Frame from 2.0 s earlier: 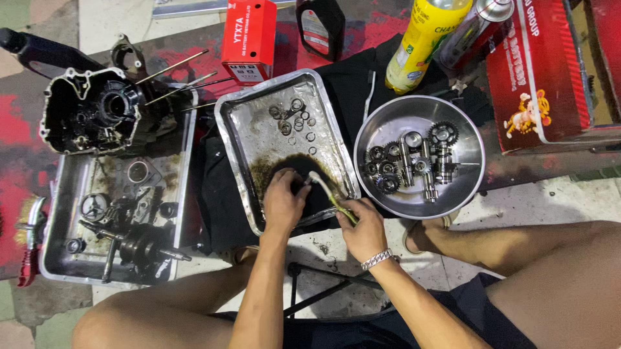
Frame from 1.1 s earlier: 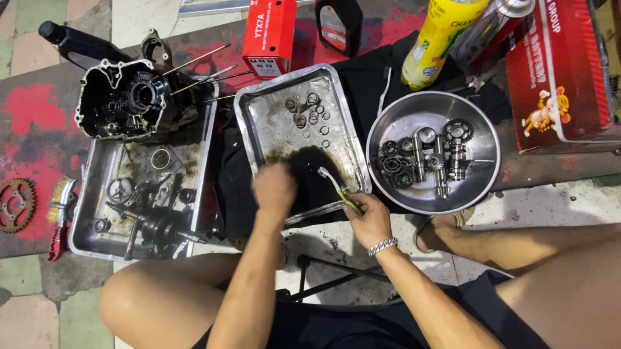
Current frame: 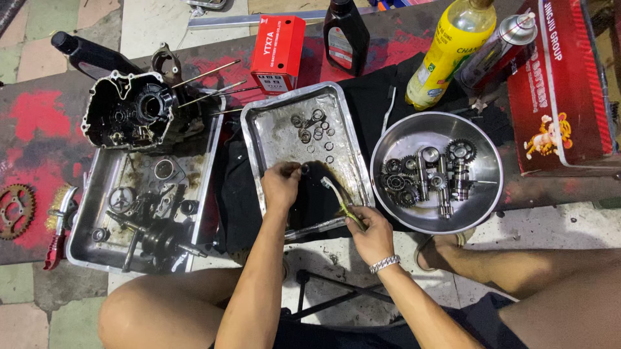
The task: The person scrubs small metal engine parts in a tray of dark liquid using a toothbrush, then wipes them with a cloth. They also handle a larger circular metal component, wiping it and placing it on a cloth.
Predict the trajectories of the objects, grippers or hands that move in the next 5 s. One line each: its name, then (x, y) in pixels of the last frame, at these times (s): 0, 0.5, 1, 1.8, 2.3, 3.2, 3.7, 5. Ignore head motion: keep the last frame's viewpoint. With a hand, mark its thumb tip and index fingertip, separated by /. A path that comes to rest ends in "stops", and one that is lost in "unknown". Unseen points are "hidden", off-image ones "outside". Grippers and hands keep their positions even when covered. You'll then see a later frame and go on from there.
green and white toothbrush: (342, 203) (338, 199) (334, 197) (331, 195) stops
small metal ring: (305, 169) (305, 138) hidden hidden hidden hidden hidden hidden
bunch of metal washers: (307, 128) (307, 128) (303, 124) (310, 113) (383, 136) stops
bunch of thin metal washers: (329, 146) (329, 146) (329, 146) (329, 146) (329, 146) (329, 146) (329, 146) (323, 135)
left hand: (299, 170)/(296, 165) (310, 143)/(297, 135) (310, 148)/(303, 137) (319, 127)/(316, 120) (300, 133)/(293, 121) (306, 136)/(301, 131) (313, 139)/(311, 133) (323, 143)/(323, 132)
right hand: (348, 220)/(352, 210) (344, 215)/(348, 204) (339, 214)/(343, 205) (335, 209)/(338, 199) (333, 209)/(338, 198) (334, 210)/(338, 200) (334, 208)/(337, 198) (332, 207)/(336, 196)

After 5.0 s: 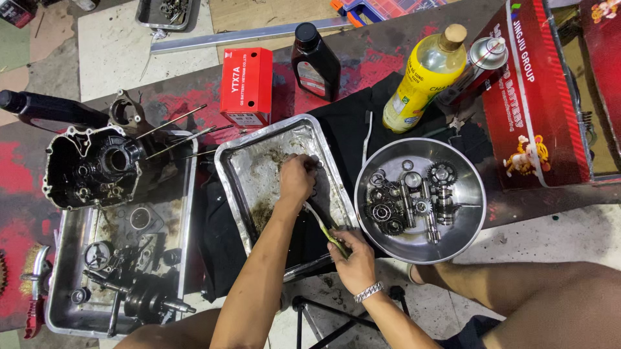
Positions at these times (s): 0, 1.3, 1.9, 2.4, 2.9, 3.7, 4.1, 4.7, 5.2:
green and white toothbrush: (324, 229) (329, 225) (333, 227) (332, 224) (335, 224) (336, 220) (337, 228) (333, 224) (330, 223)
bunch of thin metal washers: (312, 167) (307, 176) (297, 181) (305, 182) (308, 184) (304, 179) (332, 153) (406, 161) (406, 161)
left hand: (313, 173)/(312, 161) (306, 171)/(301, 166) (301, 184)/(298, 171) (311, 191)/(308, 173) (312, 196)/(306, 177) (308, 181)/(307, 171) (340, 155)/(333, 147) (327, 168)/(317, 155) (301, 195)/(299, 190)
right hand: (330, 243)/(332, 230) (335, 243)/(339, 233) stops

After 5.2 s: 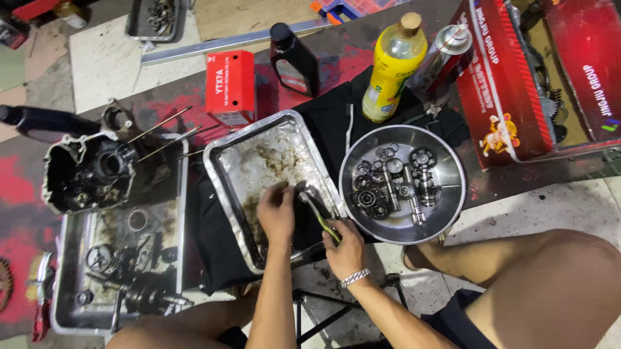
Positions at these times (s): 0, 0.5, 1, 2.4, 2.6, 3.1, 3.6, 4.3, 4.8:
green and white toothbrush: (320, 217) (322, 218) (311, 229) stops
small black rag: hidden hidden hidden (431, 105) (434, 106) (466, 81) (397, 236) (397, 230) (361, 282)
left hand: (289, 189)/(287, 185) (262, 213)/(261, 209) (288, 215)/(281, 210) (294, 211)/(287, 203) (292, 210)/(284, 203) (303, 205)/(296, 196) (362, 236)/(404, 213) (315, 292)/(367, 251) (338, 262)/(359, 235)
right hand: (326, 231)/(329, 222) (330, 233)/(334, 224) (319, 244)/(322, 232) (425, 120)/(441, 119) (427, 119)/(438, 121) (495, 48)/(498, 50) (374, 243)/(410, 202) (371, 210)/(387, 197) (343, 210)/(339, 228)

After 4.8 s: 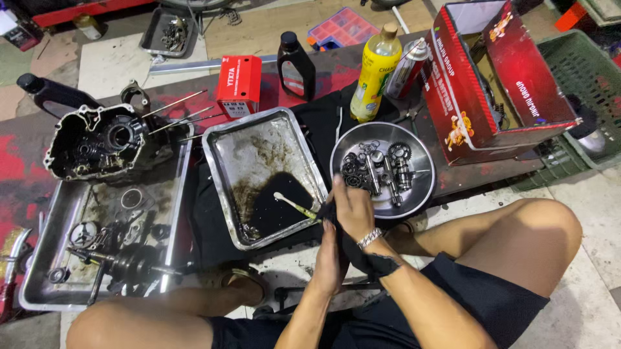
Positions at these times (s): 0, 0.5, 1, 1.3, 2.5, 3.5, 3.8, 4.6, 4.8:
round steel bowl of gears: (383, 170) (383, 170) (383, 170) (383, 170) (383, 170) (381, 170) (230, 176) (78, 269) (65, 270)
small black rag: (349, 247) (323, 241) (334, 194) (313, 213) (385, 183) (424, 219) (300, 221) (135, 266) (132, 262)
left hand: (329, 224)/(349, 207) (341, 210)/(331, 190) (335, 197)/(330, 181) (283, 192)/(301, 205) (362, 218)/(387, 220) (347, 224)/(357, 229) (201, 250)/(214, 248) (88, 315)/(107, 310) (72, 313)/(101, 311)
right hand: (336, 180)/(331, 203) (332, 202)/(323, 205) (349, 186)/(320, 189) (341, 214)/(320, 215) (382, 168)/(392, 173) (433, 206)/(431, 207) (302, 198)/(305, 200) (130, 252)/(147, 247) (120, 241)/(133, 243)

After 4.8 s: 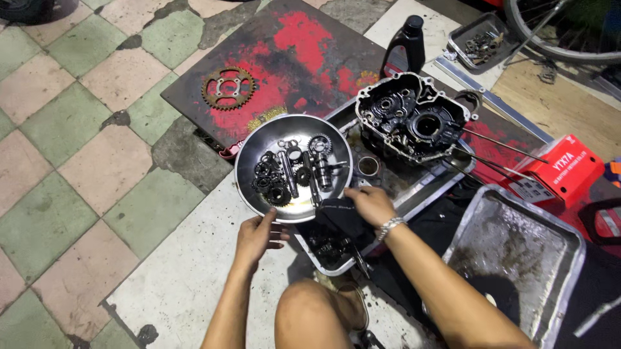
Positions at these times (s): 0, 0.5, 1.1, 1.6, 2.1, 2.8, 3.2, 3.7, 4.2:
round steel bowl of gears: (293, 169) (318, 166) (318, 166) hidden hidden hidden hidden hidden hidden
small black rag: (342, 221) (493, 303) outside outside outside outside stops
left hand: (272, 208)/(280, 221) (382, 245)/(444, 249) outside outside outside outside outside outside outside
right hand: (344, 190)/(343, 196) (568, 299)/(528, 277) outside outside outside outside outside outside outside

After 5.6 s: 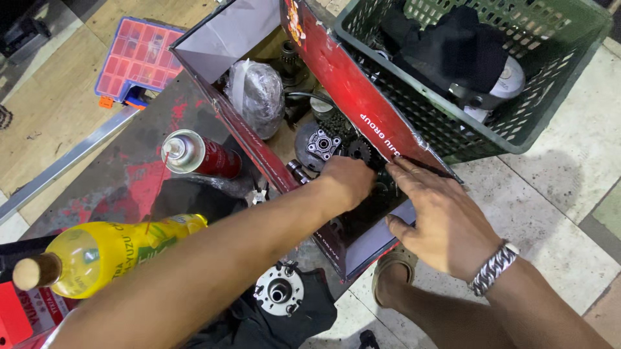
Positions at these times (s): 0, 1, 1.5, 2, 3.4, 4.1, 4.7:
round metal clutch plate: (279, 290) (279, 290) (279, 290) (279, 290) (279, 290) (294, 271) (295, 260)
curved metal clutch shoe: hidden hidden hidden hidden (380, 157) (268, 294) (251, 335)
left hand: (362, 187)/(359, 188) (350, 209)/(335, 200) (276, 279)/(263, 278) (352, 191)/(348, 189) (378, 191)/(356, 174) (274, 308)/(263, 299) outside
right hand: (389, 223)/(394, 157) (399, 219)/(405, 168) (397, 226)/(401, 171) (392, 220)/(399, 169) (378, 215)/(395, 164) (303, 290)/(295, 256) (300, 279)/(306, 242)

